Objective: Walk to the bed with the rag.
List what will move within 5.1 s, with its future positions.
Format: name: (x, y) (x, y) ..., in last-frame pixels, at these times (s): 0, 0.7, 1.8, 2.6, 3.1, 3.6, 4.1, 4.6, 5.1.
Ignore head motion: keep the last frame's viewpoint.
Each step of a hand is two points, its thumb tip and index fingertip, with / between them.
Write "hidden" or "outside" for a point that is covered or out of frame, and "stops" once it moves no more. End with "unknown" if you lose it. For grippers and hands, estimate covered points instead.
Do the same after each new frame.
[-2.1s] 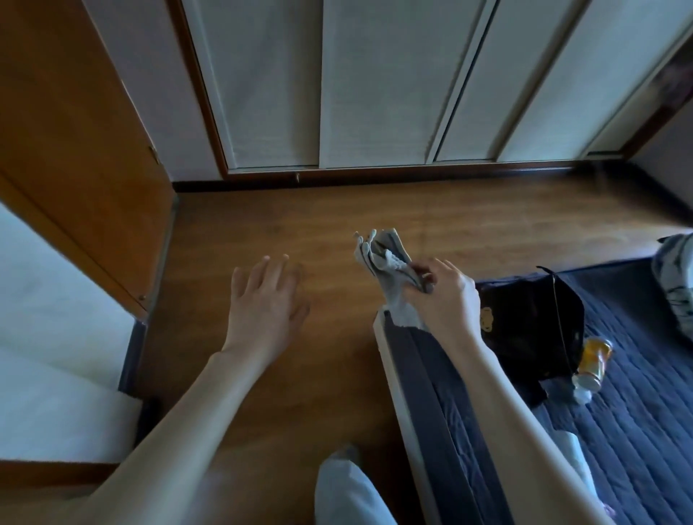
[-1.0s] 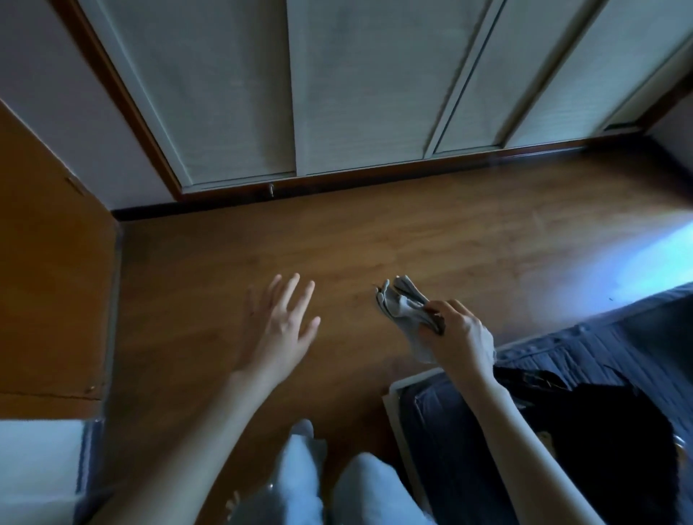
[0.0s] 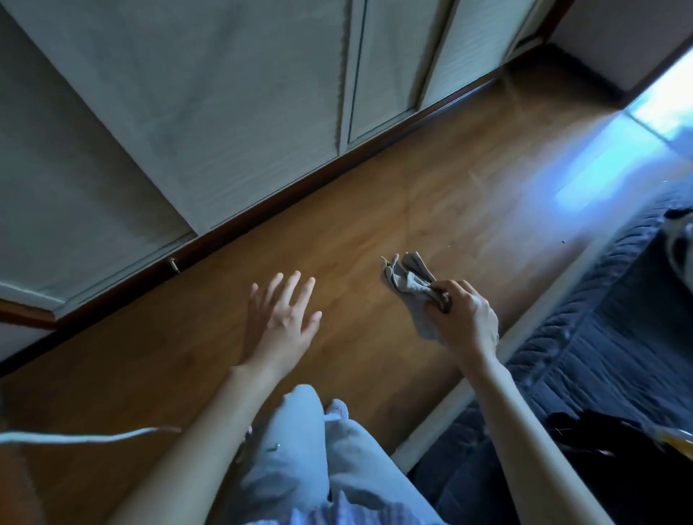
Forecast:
gray rag: (413, 290) (473, 192) (603, 124) outside outside outside outside outside outside
left hand: (317, 309)/(308, 284) (392, 163)/(400, 140) (533, 92)/(540, 77) (636, 51)/(642, 40) outside outside outside outside outside
right hand: (430, 300)/(431, 289) (479, 201)/(488, 197) (609, 130)/(616, 129) outside outside outside outside outside outside

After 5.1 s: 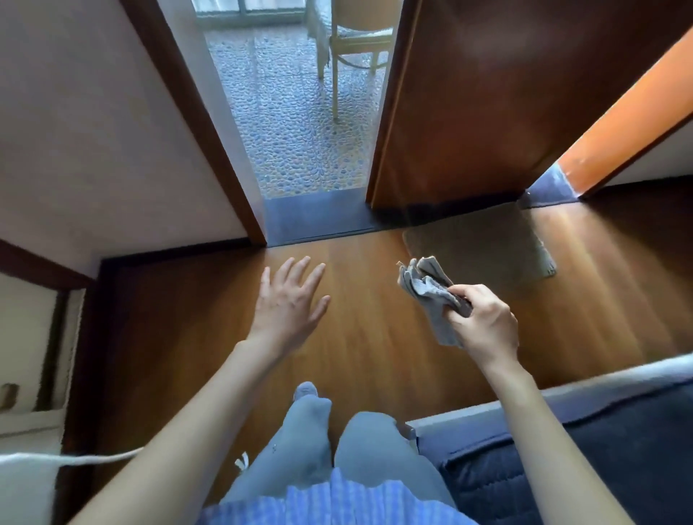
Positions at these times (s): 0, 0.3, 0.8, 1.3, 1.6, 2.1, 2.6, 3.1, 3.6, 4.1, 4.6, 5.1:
gray rag: (433, 296) (444, 252) (518, 193) (591, 178) (639, 164) outside outside outside outside outside outside outside
left hand: (328, 294)/(319, 260) (353, 234)/(350, 207) (448, 170)/(451, 148) (526, 154)/(530, 141) (573, 129)/(583, 117) (667, 117)/(660, 121) outside outside outside outside outside outside
right hand: (447, 307)/(448, 294) (456, 266)/(460, 254) (524, 204)/(534, 197) (596, 192)/(607, 184) (644, 172)/(656, 169) outside outside outside outside outside outside outside

